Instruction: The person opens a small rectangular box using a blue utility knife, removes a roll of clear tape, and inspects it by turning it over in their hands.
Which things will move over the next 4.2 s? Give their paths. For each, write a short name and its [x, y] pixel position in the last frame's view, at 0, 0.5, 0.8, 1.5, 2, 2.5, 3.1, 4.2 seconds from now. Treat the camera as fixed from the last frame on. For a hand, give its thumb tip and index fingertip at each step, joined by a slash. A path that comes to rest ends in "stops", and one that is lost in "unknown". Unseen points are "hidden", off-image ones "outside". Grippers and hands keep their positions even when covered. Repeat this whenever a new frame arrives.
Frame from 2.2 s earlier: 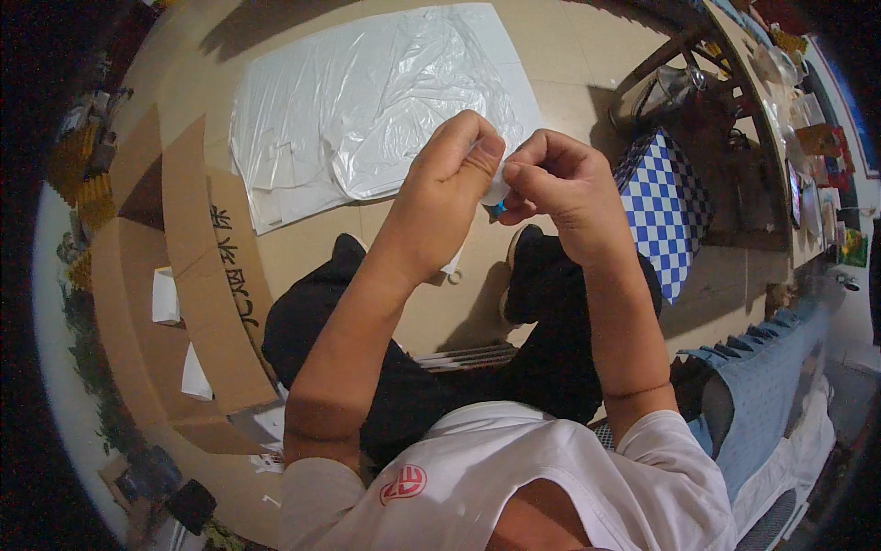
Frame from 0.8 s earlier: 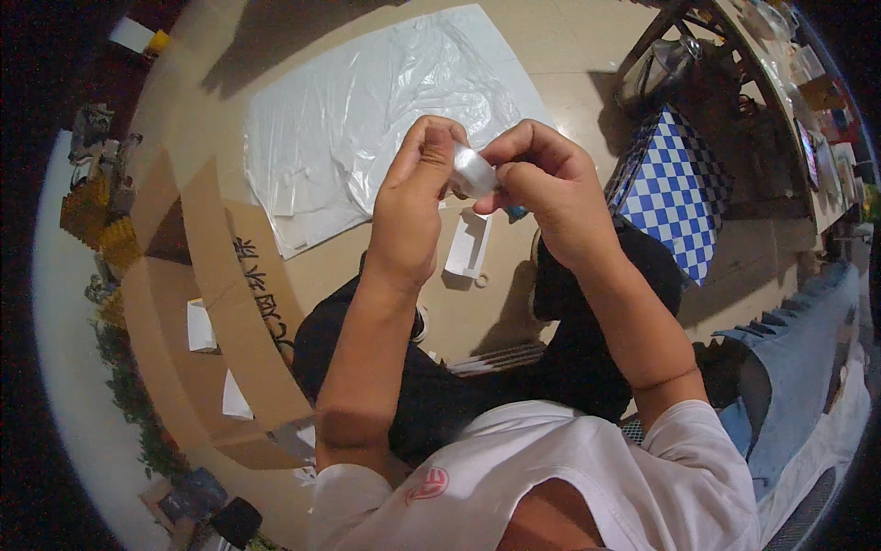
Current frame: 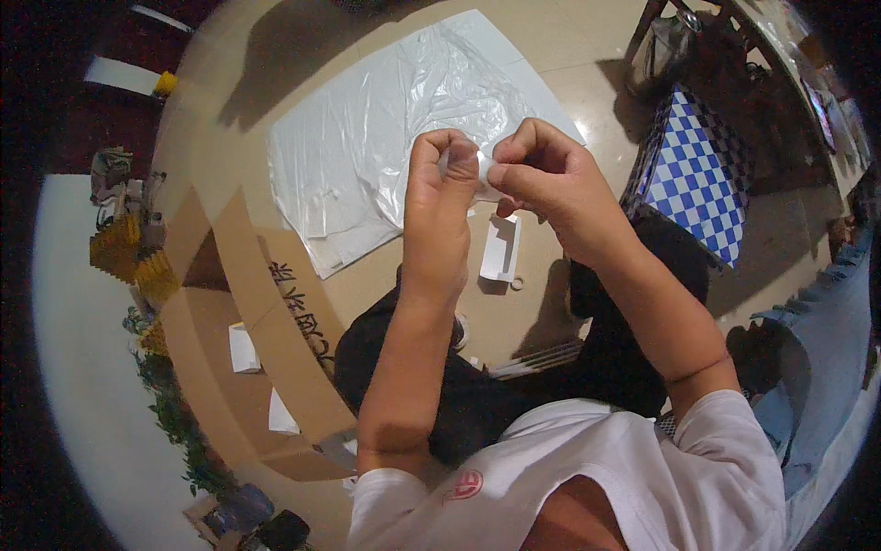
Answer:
roll of clear tape: [480, 174] [488, 179] [483, 179] [482, 179] [475, 181] [466, 168] [470, 150] [468, 178]
left hand: [457, 139]/[477, 144] [457, 147]/[481, 152] [447, 146]/[475, 149] [446, 146]/[476, 151] [428, 143]/[466, 153] [419, 140]/[456, 142] [448, 156]/[467, 125] [455, 157]/[455, 153]
right hand: [497, 178]/[508, 166] [503, 179]/[517, 173] [500, 182]/[508, 173] [498, 177]/[507, 173] [498, 182]/[497, 171] [487, 195]/[478, 160] [505, 157]/[509, 129] [487, 175]/[482, 147]

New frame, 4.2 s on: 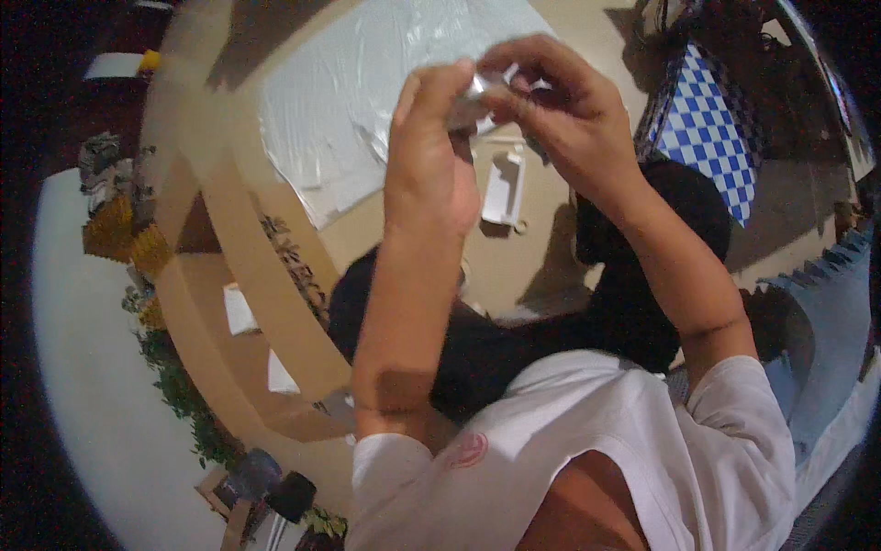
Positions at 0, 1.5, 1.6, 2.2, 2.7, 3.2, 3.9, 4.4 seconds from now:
roll of clear tape: [472, 99] [520, 27] [515, 16] [506, 16] [455, 29] [477, 40] [478, 53] [486, 49]
left hand: [457, 75]/[457, 74] [472, 5]/[491, 2] outside outside [382, 13]/outside [418, 13]/[442, 1] [423, 17]/[429, 14] [412, 22]/[417, 15]
right hand: [493, 97]/[488, 68] [568, 14]/outside [570, 9]/outside [532, 29]/outside [498, 38]/[464, 6] [501, 97]/[524, 3] [505, 109]/[529, 1] [522, 116]/outside

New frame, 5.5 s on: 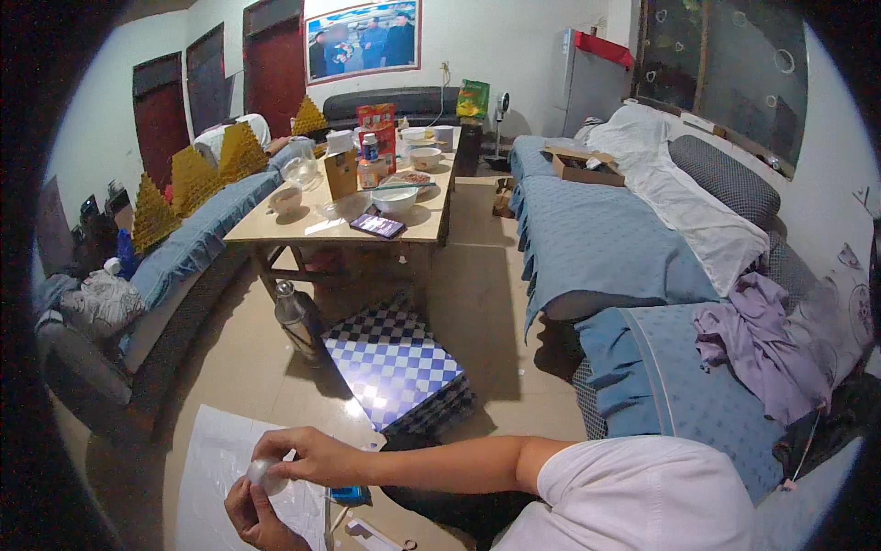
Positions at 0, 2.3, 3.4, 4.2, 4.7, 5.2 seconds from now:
roll of clear tape: [267, 475] [233, 519] [230, 495] [232, 503] stops
left hand: [251, 485]/[246, 481] [211, 525]/[224, 512] [226, 509]/[207, 489] [248, 504]/[211, 491] [255, 508]/[196, 496] [258, 510]/[195, 494]
right hand: [275, 475]/[264, 463] [241, 512]/[231, 506] [236, 479]/[238, 485] [234, 488]/[230, 491] stops

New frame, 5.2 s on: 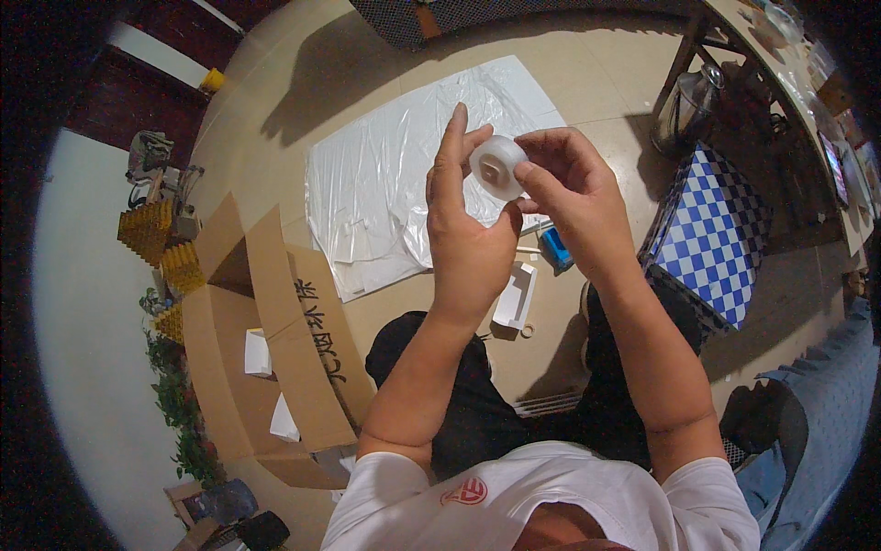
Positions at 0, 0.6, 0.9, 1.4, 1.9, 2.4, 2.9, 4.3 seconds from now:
roll of clear tape: [498, 167] [485, 161] [478, 160] [496, 187] [489, 193] [480, 195] [466, 195] [480, 190]
left hand: [516, 201]/[463, 112] [482, 171]/[469, 135] [479, 169]/[464, 143] [501, 166]/[495, 140] [502, 184]/[500, 153] [486, 184]/[476, 160] [479, 190]/[457, 163] [499, 180]/[482, 151]
right hand: [524, 164]/[523, 157] [521, 175]/[515, 150] [517, 176]/[510, 150] [531, 153]/[520, 149] [517, 174]/[515, 162] [512, 188]/[516, 175] [504, 196]/[502, 188] [515, 177]/[520, 182]

